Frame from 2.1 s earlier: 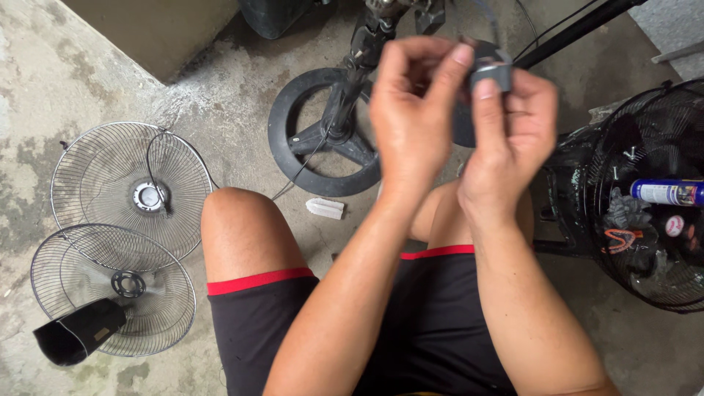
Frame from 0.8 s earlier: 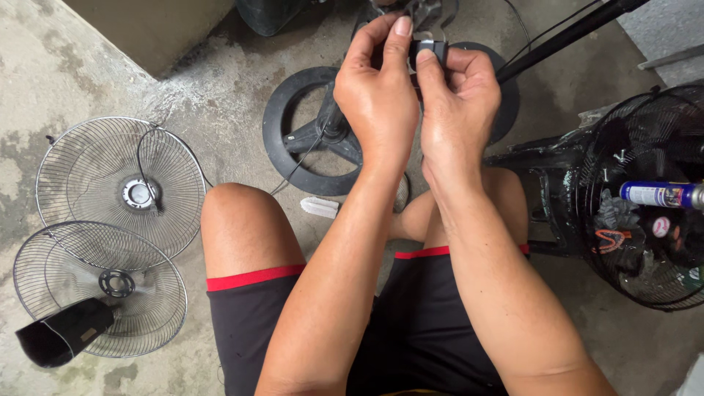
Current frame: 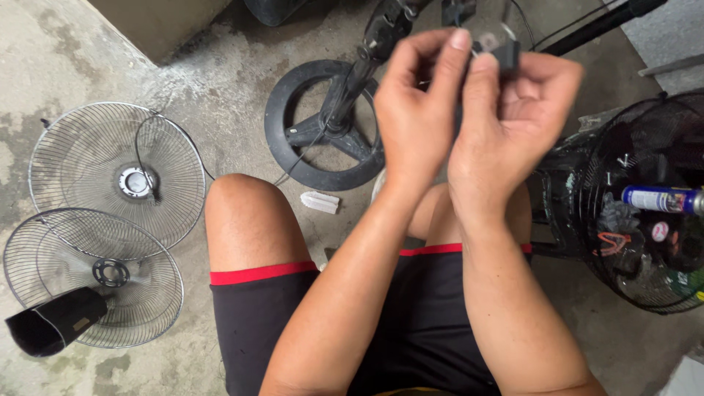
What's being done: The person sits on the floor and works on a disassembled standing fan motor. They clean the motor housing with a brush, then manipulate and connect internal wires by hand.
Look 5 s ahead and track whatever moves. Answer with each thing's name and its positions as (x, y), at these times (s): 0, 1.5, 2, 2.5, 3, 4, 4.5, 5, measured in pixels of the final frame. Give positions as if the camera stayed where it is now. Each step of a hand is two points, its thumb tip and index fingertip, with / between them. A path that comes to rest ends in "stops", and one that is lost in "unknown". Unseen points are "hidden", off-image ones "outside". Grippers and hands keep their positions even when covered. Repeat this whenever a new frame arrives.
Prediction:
small black capacitor with wires: (500, 54) (425, 49) (427, 51) (569, 31) (445, 47) (435, 43) (441, 41) (439, 38)
left hand: (461, 41)/(446, 36) (416, 6)/(405, 9) (415, 36)/(420, 30) (451, 67)/(454, 50) (435, 52)/(429, 31) (421, 54)/(424, 10) (423, 48)/(417, 10) (418, 38)/(412, 14)
right hand: (483, 60)/(505, 65) (411, 72)/(434, 50) (412, 66)/(440, 61) (561, 35)/(572, 38) (469, 49)/(453, 48) (439, 56)/(455, 41) (441, 51)/(460, 40) (432, 43)/(452, 36)

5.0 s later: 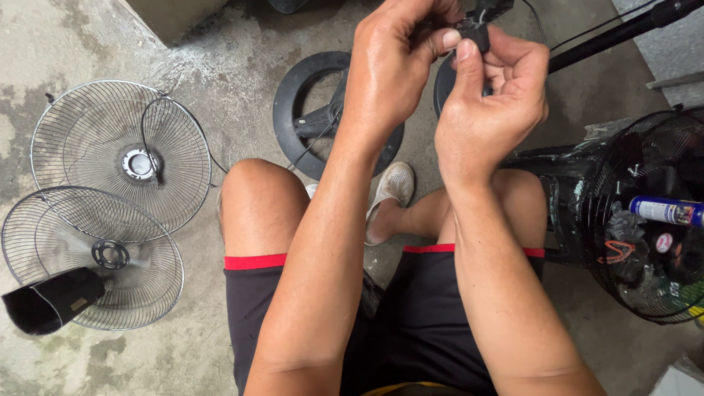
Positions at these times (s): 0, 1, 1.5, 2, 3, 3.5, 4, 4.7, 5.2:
standing fan with exposed motor and ring base: (332, 110) (332, 110) (332, 110) (332, 110) (332, 110) (332, 110) (349, 66) (347, 73) (347, 86)
left hand: (451, 33)/(449, 8) (468, 30)/(461, 20) (468, 35)/(465, 17) (463, 19)/(457, 9) (461, 17)/(455, 20) (468, 26)/(460, 12) (496, 13)/outside (472, 14)/outside (474, 11)/outside
right hand: (466, 39)/(487, 32) (541, 2)/outside (539, 3)/(530, 19) (530, 2)/(526, 44) (516, 16)/outside (523, 14)/(548, 7) (518, 16)/(518, 27) (506, 27)/(522, 32) (499, 32)/(506, 30)

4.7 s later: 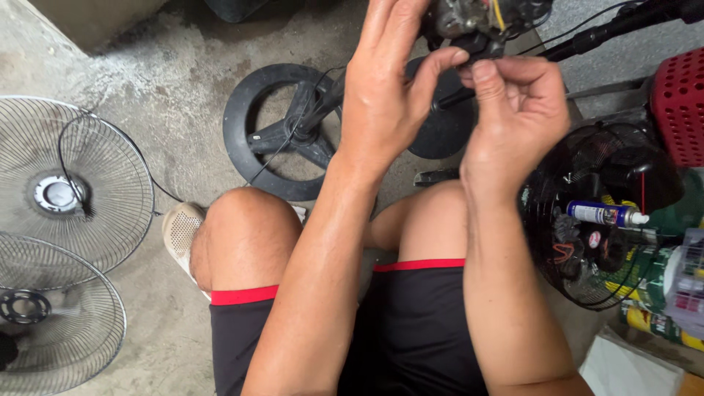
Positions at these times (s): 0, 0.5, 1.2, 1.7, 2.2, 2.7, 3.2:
standing fan with exposed motor and ring base: (330, 101) (334, 115) (426, 60) (450, 77) (389, 69) (338, 69) (338, 69)
left hand: (457, 51)/outside (457, 47)/outside (471, 59)/outside (469, 85)/outside (448, 32)/outside (423, 91)/(369, 16) (345, 161)/(349, 185)
right hand: (484, 62)/(498, 66) (479, 67)/(486, 65) (476, 140)/(474, 132) (474, 133)/(476, 126) (458, 126)/(458, 119) (462, 125)/(461, 123) (489, 140)/(451, 165)

